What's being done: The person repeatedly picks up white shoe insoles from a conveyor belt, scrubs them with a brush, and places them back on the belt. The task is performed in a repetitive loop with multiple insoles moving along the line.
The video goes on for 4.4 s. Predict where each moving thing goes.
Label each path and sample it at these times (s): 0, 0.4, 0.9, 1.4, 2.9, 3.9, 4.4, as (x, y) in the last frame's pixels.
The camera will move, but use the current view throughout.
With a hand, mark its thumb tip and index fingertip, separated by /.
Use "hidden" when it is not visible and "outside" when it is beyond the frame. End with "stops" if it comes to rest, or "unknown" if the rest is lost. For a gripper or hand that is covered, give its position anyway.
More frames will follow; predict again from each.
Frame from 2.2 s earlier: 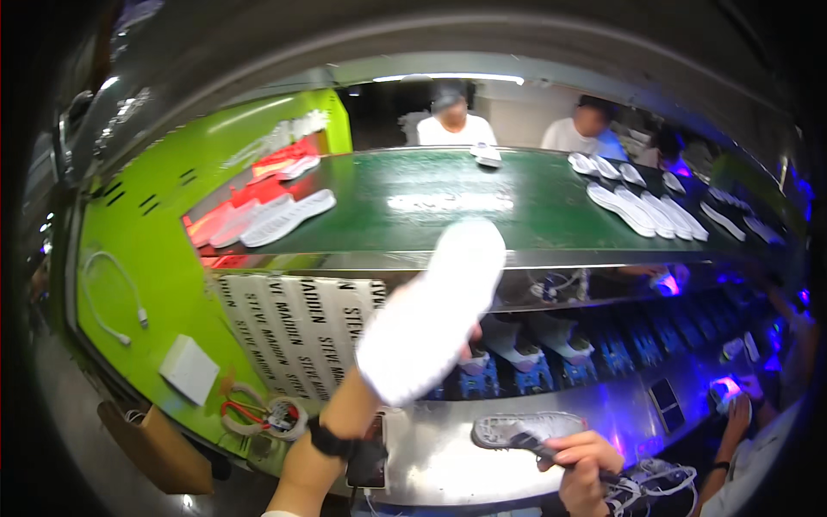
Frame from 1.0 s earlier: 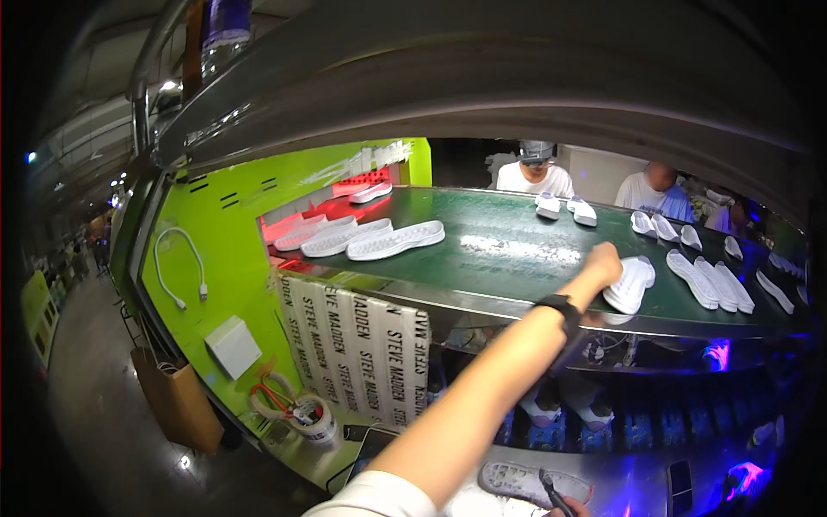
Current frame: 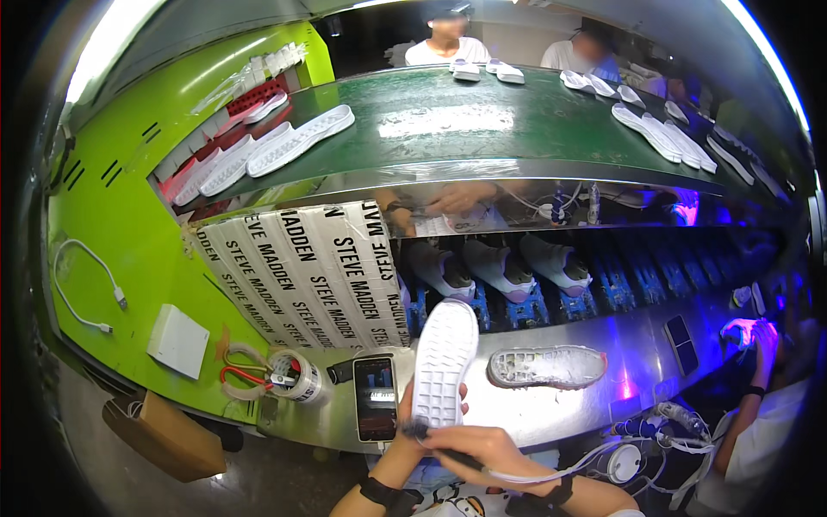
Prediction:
black brush with hose: (446, 448) (466, 435) (533, 399) (486, 405) (613, 385) hidden hidden
white shoe sole: (443, 366) (486, 384) (490, 376) (463, 365) (490, 385) (290, 142) (290, 142)
white shoe sole: (646, 133) (646, 133) (646, 133) (646, 133) (646, 133) (646, 133) (617, 127)
left hand: (412, 379)/(446, 370) (463, 372)/(489, 376) (447, 358)/(484, 360) (433, 360)/(477, 346) (479, 369)/(500, 374) (642, 159)/(640, 139) (591, 117)/(578, 103)
right hand: (447, 449)/(439, 432) (471, 456)/(453, 446) (523, 422)/(515, 405) (469, 430)/(463, 413) (591, 371)/(579, 375) (637, 392)/(628, 379) (621, 387)/(615, 377)

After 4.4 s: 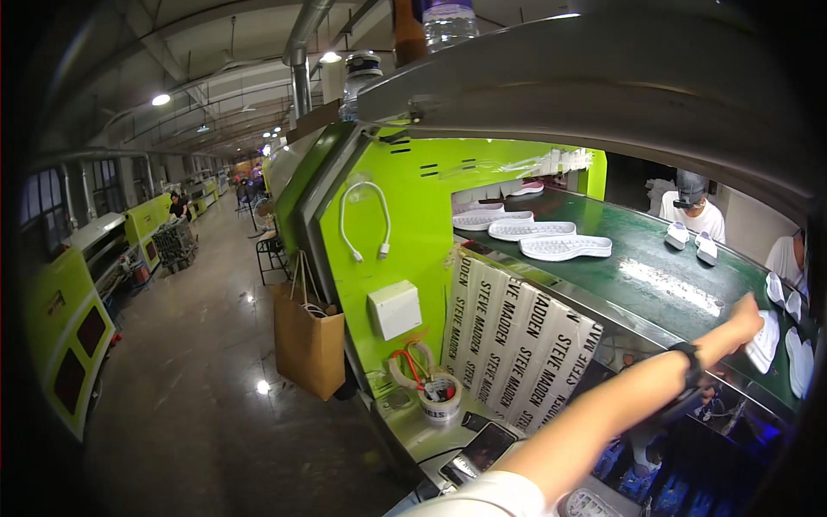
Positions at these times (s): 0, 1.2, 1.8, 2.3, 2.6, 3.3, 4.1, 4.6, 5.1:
white shoe sole: (764, 340) (562, 497) (574, 498) (566, 485) (570, 484) outside (622, 286) (596, 251) (596, 251)
white shoe sole: (796, 362) (796, 362) (796, 362) (796, 362) (796, 362) (796, 362) (796, 362) (785, 350) (734, 344)
left hand: (755, 324)/(753, 308) (546, 477)/(563, 499) (554, 476)/(576, 501) (547, 472)/(576, 490) (551, 469)/(582, 492) (565, 509)/(587, 512) (614, 323)/(644, 324) (783, 379)/(783, 374) (702, 333)/(705, 320)
right hand: outside outside outside outside/(547, 510) outside outside outside outside outside

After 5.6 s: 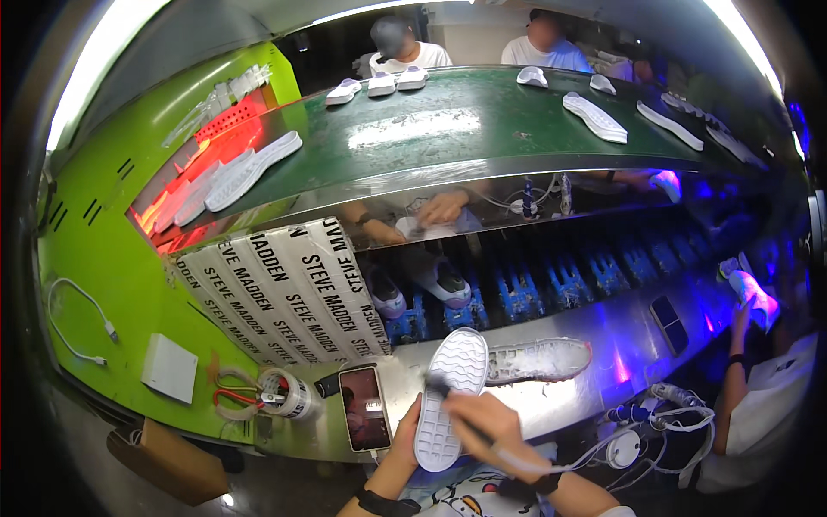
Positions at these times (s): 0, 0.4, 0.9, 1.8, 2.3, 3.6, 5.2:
black brush with hose: (463, 414) (453, 444) (474, 444) (463, 447) (500, 448) (544, 435) (478, 432)
white shoe sole: (450, 398) (424, 370) (475, 415) (448, 363) (493, 366) (419, 310) (252, 159)
white shoe sole: (594, 118) (594, 118) (594, 118) (594, 118) (594, 118) (594, 118) (470, 389)
left hand: (410, 394)/(447, 389) (398, 370)/(439, 364) (486, 393)/(492, 403) (419, 359)/(467, 343) (461, 357)/(502, 365) (385, 277)/(453, 270) (425, 394)/(466, 389)
right hand: (462, 417)/(455, 402) (442, 453)/(429, 439) (481, 457)/(460, 450) (461, 435)/(447, 425) (492, 450)/(484, 444) (560, 459)/(543, 449) (489, 420)/(483, 404)

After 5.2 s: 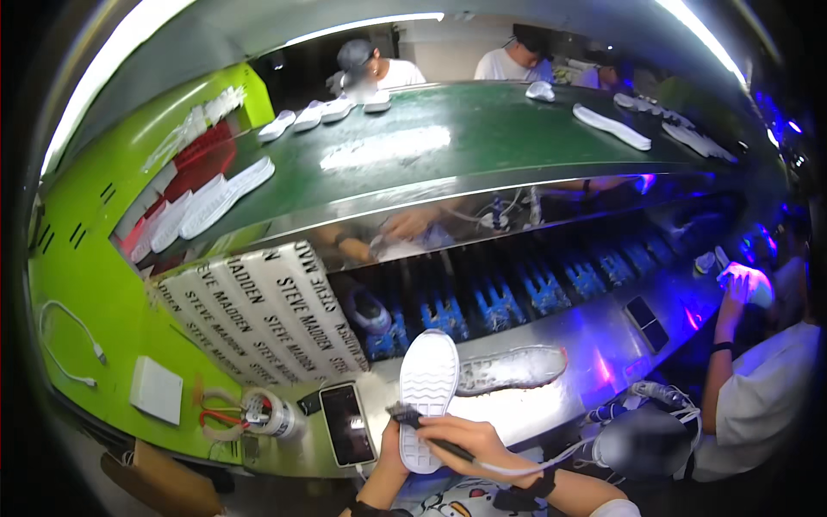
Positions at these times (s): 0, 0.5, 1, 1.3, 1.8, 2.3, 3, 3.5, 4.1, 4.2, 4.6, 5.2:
black brush with hose: (435, 436) (446, 453) (499, 446) (482, 395) (457, 431) (474, 438) (523, 400) (545, 431) (572, 372) (583, 370) (579, 371) (506, 416)
white shoe sole: (426, 398) (429, 379) (442, 422) (428, 392) (413, 375) (463, 389) (441, 402) (390, 278) (233, 187) stops
white shoe sole: (611, 127) (611, 127) (611, 127) (611, 127) (611, 127) (611, 127) (611, 127) (611, 127) (611, 127) (611, 127) (594, 141) (453, 396)
left hand: (387, 407)/(424, 399) (396, 380)/(435, 379) (442, 387)/(464, 404) (401, 393)/(441, 374) (390, 377)/(437, 362) (442, 373)/(473, 380) (445, 385)/(457, 385) (354, 267)/(416, 254) (572, 144)/(562, 125) (595, 154)/(594, 133) (565, 136)/(558, 137) (408, 400)/(450, 393)
right hand: (444, 423)/(437, 409) (444, 462)/(425, 451) (500, 449)/(482, 440) (461, 405)/(456, 391) (436, 439)/(427, 443) (462, 446)/(455, 443) (522, 389)/(515, 401) (574, 453)/(543, 435) (587, 394)/(581, 382) (589, 390)/(584, 378) (583, 389)/(579, 375) (507, 417)/(503, 398)

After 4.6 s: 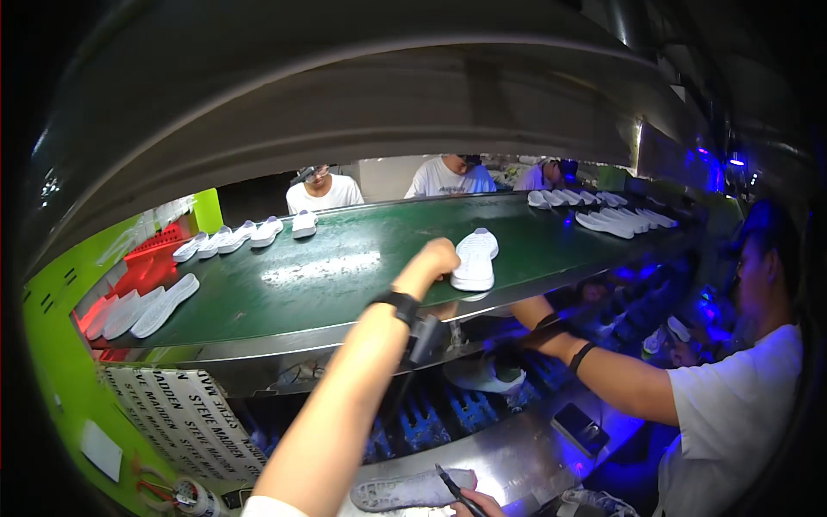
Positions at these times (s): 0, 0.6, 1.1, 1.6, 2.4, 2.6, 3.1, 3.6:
black brush with hose: (459, 494) outside outside outside outside (358, 500) outside outside
white shoe sole: (474, 260) (333, 508) (328, 507) (314, 488) (330, 504) (327, 507) (313, 493) (316, 486)
left hand: (449, 257)/(444, 259) (299, 507)/(341, 505) (301, 510)/(329, 502) (292, 490)/(328, 488) (315, 488)/(353, 485) (312, 503)/(348, 490) (299, 488)/(343, 479) (299, 478)/(344, 471)
right hand: (463, 510)/(460, 497) outside/(366, 516) outside outside outside (350, 514)/(346, 499) outside outside

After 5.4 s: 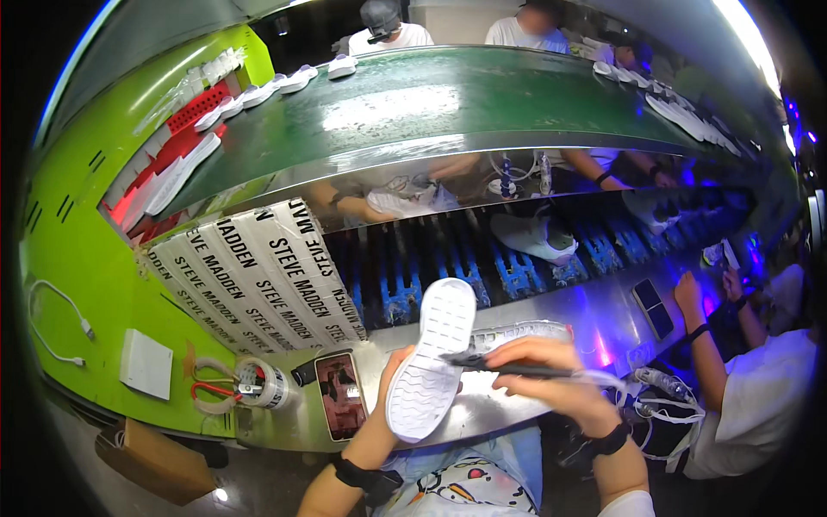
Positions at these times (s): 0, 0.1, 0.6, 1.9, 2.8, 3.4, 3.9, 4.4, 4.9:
black brush with hose: (510, 368) (467, 385) (459, 413) (459, 405) (496, 352) (490, 346) (462, 386) (444, 443) (468, 367)
white shoe sole: (432, 361) (429, 352) (428, 356) (417, 352) (435, 386) (430, 385) (417, 376) (405, 375) (417, 382)
left hand: (422, 353)/(453, 352) (412, 343)/(450, 332) (407, 346)/(454, 335) (394, 348)/(439, 334) (410, 382)/(458, 374) (402, 382)/(448, 373) (391, 372)/(428, 357) (381, 370)/(430, 357) (387, 384)/(430, 367)
right hand: (501, 383)/(493, 368) (466, 401)/(455, 382) (454, 424)/(442, 409) (450, 413)/(447, 399) (474, 365)/(474, 351) (472, 353)/(473, 338) (447, 391)/(447, 378) (435, 450)/(434, 435) (455, 371)/(461, 355)

